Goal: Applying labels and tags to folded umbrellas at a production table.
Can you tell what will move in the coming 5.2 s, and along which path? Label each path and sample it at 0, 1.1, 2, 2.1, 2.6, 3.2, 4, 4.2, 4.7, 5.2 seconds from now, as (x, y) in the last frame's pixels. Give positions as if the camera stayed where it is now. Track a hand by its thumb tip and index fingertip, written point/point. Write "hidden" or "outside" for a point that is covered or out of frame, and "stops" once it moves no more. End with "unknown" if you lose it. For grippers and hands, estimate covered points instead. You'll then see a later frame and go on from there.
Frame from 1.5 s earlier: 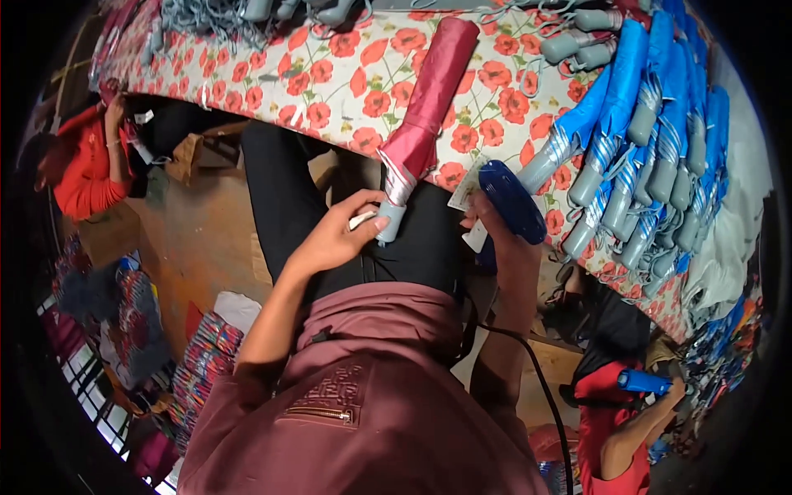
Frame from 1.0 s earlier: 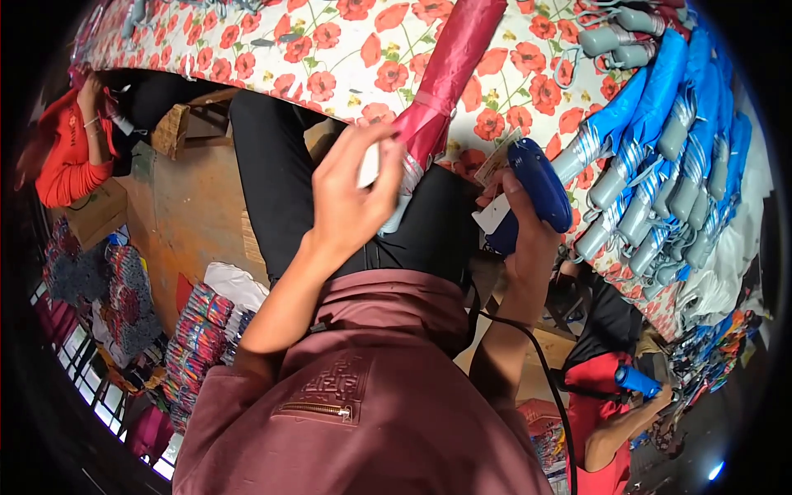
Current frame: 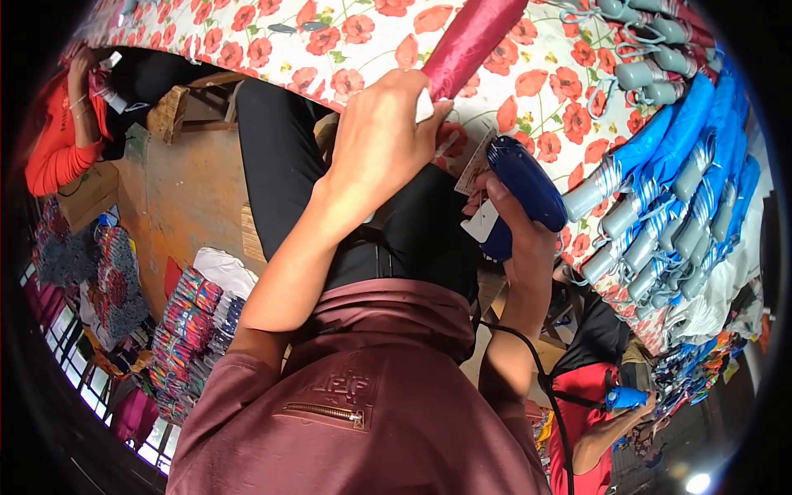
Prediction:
maroon folded umbrella: (448, 72) (465, 113) (473, 115) (466, 116) (450, 120) (452, 118) (456, 113) (457, 117) (461, 109) outside
blue tagging gun: (525, 188) (504, 189) (536, 202) (535, 201) (503, 188) (491, 180) (546, 227) (550, 276) (563, 263) (556, 245)
stack of paper tags: (423, 105) (412, 153) (436, 155) (439, 156) (397, 140) (406, 163) (418, 157) (415, 153) (363, 119) (285, 76)
white paper tag with green logo: (475, 162) (457, 175) (494, 175) (492, 171) (451, 172) (439, 166) (457, 161) (459, 160) outside hidden
left hand: (431, 108)/(423, 98) (439, 146)/(439, 135) (467, 158)/(473, 139) (457, 149)/(455, 134) (429, 138)/(427, 131) (425, 168)/(439, 136) (434, 158)/(442, 140) (432, 157)/(435, 143) (427, 231)/(407, 202) (331, 78)/(304, 23)
right hand: (494, 184)/(489, 168) (485, 186)/(472, 160) (521, 195)/(513, 174) (517, 196)/(510, 173) (479, 190)/(469, 164) (472, 171)/(459, 158) (522, 213)/(508, 203) (537, 272)/(537, 262) (558, 255)/(541, 233) (545, 235)/(521, 237)

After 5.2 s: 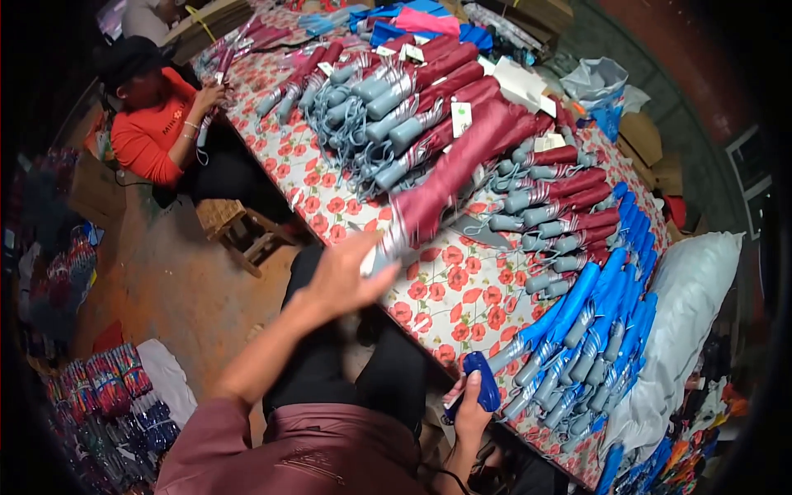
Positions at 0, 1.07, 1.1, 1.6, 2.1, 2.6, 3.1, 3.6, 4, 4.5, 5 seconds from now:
maroon folded umbrella: (439, 188) (472, 114) stops
blue tagging gun: (480, 381) (466, 351) (458, 347) (427, 297) (480, 295) (504, 291) (504, 295) (502, 282) (504, 286) (504, 286) (504, 292)
stack of paper tags: (370, 261) (411, 366) (410, 367) (406, 316) hidden hidden hidden hidden hidden hidden hidden
left hand: (390, 272)/(388, 242) (423, 383)/(439, 344) (423, 387)/(439, 345) (420, 331)/(428, 306) (471, 313)/(481, 280) (496, 305)/(501, 281) (495, 312)/(498, 288) (501, 296)/(501, 275) (500, 300)/(501, 280) (500, 301)/(501, 281) (495, 312)/(501, 286)
right hand: (472, 374)/(458, 380) (441, 355)/(450, 336) (433, 354)/(445, 332) (481, 324)/(489, 298) (550, 139)/(546, 138) (527, 92)/(528, 97) (505, 95)/(518, 103) (523, 94)/(527, 100) (518, 87)/(522, 93) (521, 81)/(519, 87) (569, 116)/(554, 116)

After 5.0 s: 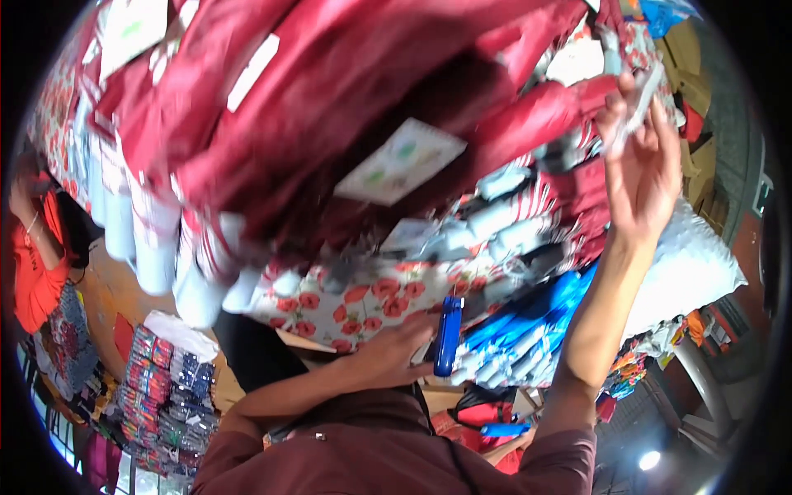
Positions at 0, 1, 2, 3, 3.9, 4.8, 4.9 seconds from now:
blue tagging gun: (448, 337) (389, 403) (369, 423) (381, 421) (375, 411) (417, 403) (409, 403)
stack of paper tags: hidden (352, 404) (343, 427) (349, 420) (349, 416) (320, 411) (325, 410)
clear plastic fastener strip: (636, 109) (467, 386) (416, 451) (406, 451) (390, 397) (434, 395) (425, 392)
left hand: (432, 369)/(447, 327) (373, 411)/(376, 403) (355, 432)/(364, 421) (364, 423)/(374, 413) (365, 420)/(366, 409) (332, 409)/(338, 386) (325, 406)/(335, 387)
right hand: (667, 114)/(632, 80) (471, 406)/(481, 385) (405, 455)/(421, 446) (398, 450)/(403, 451) (387, 438)/(393, 402) (401, 414)/(392, 382) (387, 412)/(385, 384)

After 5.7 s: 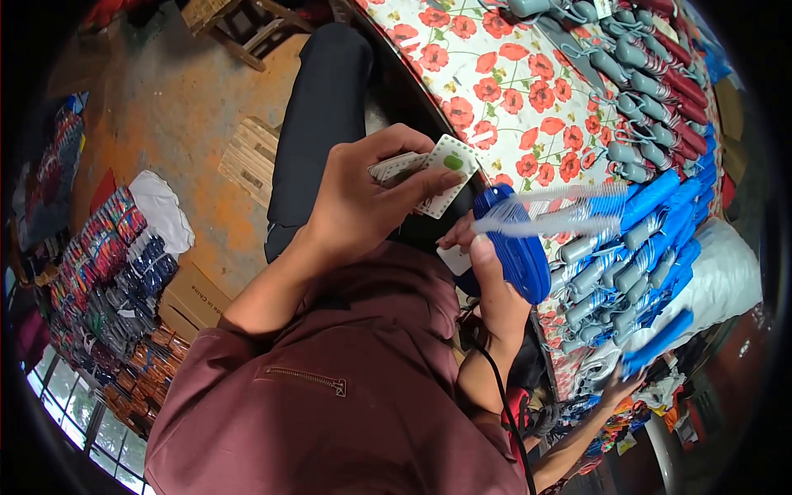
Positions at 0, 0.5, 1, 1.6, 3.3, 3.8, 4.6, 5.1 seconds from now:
blue tagging gun: (514, 245) (512, 243) (506, 236) (520, 232) (555, 231) (563, 232) (566, 232) (535, 214)
stack of paper tags: (396, 167) (399, 184) (396, 186) hidden (614, 93) (566, 114) (459, 167) (429, 159)
clear plastic fastener strip: (551, 210) (557, 201) (543, 177) hidden hidden (595, 216) (597, 210) (564, 189)
white paper tag with green logo: (448, 173) (453, 172) (445, 170) hidden hidden hidden hidden (511, 183)
maroon folded umbrella: hidden hidden hidden hidden hidden (653, 129) (541, 137) (519, 127)
left hand: (446, 181)/(437, 161) (445, 183)/(444, 169) (423, 175)/(437, 167) (453, 211)/(467, 193) (619, 115)/(620, 105) (641, 138)/(641, 121) (472, 181)/(477, 146) (457, 172)/(455, 151)
right hand: (474, 241)/(470, 221) (483, 233)/(472, 208) (474, 226)/(467, 200) (483, 229)/(479, 210) (518, 228)/(537, 205) (555, 220)/(547, 207) (547, 215)/(551, 205) (515, 205)/(511, 193)

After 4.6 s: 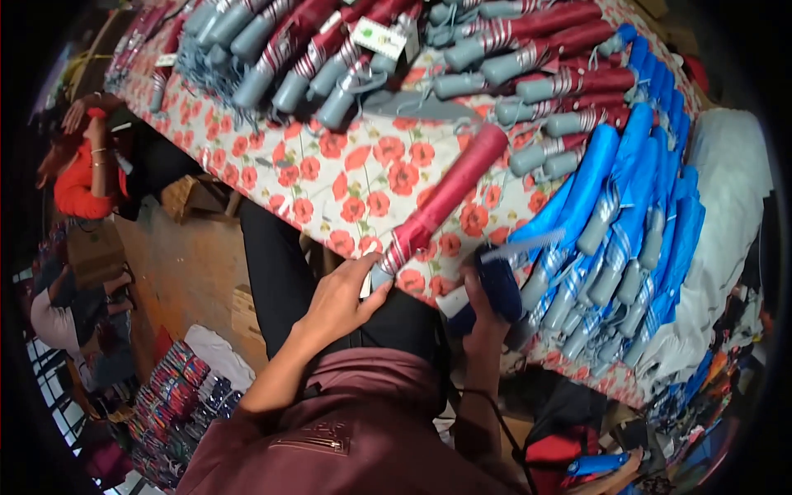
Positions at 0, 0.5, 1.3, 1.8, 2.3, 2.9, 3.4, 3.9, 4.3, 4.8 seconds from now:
blue tagging gun: (497, 287) (459, 287) (439, 272) (454, 264) (428, 258) (410, 254) (418, 254) (469, 250) (436, 272) (436, 295)
stack of paper tags: (368, 283) (343, 288) (314, 272) (377, 243) (364, 244) (359, 248) (361, 252) (342, 274) (328, 293) (265, 286)
clear plastic fastener strip: (525, 245) (480, 245) (460, 227) (470, 218) (434, 219) (396, 196) (396, 191) (412, 202) (427, 214) (430, 231)
white paper tag with green logo: hidden (426, 270) (408, 259) (420, 256) (391, 257) (369, 250) (379, 256) (401, 219) (362, 226) hidden
maroon folded umbrella: (436, 210) (410, 215) (391, 205) (394, 195) (388, 203) (382, 203) (381, 201) (390, 186) (342, 202) outside
left hand: (384, 289)/(377, 258) (365, 290)/(366, 268) (338, 263)/(335, 263) (383, 238)/(376, 225) (375, 237)/(375, 225) (365, 259)/(373, 226) (366, 259)/(371, 229) (400, 253)/(380, 236) (340, 296)/(329, 273) (269, 19)/(255, 12)
right hand: (465, 284)/(472, 269) (434, 289)/(432, 278) (415, 279)/(410, 268) (435, 269)/(437, 252) (412, 266)/(409, 247) (389, 245)/(391, 246) (404, 247)/(397, 260) (466, 243)/(455, 254) (424, 264)/(414, 263) (418, 287)/(414, 284)

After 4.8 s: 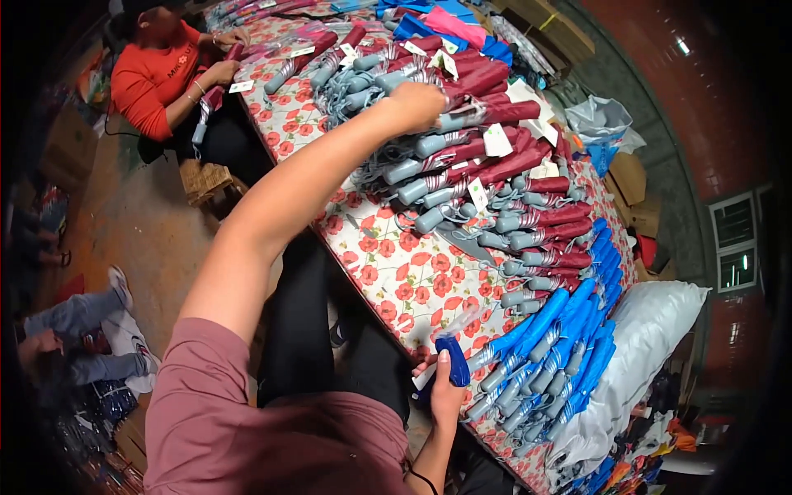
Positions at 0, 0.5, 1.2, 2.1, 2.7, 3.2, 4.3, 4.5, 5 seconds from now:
blue tagging gun: (452, 361) (448, 340) (443, 282) (465, 343) (425, 315) (436, 342) (448, 342) (468, 346) (468, 347)
stack of paper tags: (278, 311) (222, 290) hidden (245, 285) (288, 327) outside (343, 463) (368, 367) (384, 357)
clear plastic fastener strip: (462, 321) (455, 300) (440, 255) (433, 264) (427, 273) (440, 296) (451, 297) (474, 307) (474, 308)
low slatted wooden stool: (244, 327) (244, 327) (269, 315) (281, 319) stops
left hand: (431, 123)/(426, 108) (224, 286)/(222, 295) (265, 301)/(264, 319) (254, 278)/(256, 278) (302, 320)/(306, 311) outside outside/(375, 465) (399, 371)/(401, 350) (396, 361)/(393, 338)
right hand: (444, 353)/(432, 352) (431, 336)/(423, 341) (426, 285)/(420, 291) (451, 340)/(443, 341) (405, 315)/(398, 316) (415, 343)/(408, 340) (426, 342)/(420, 341) (448, 340)/(442, 336) (445, 345)/(436, 342)

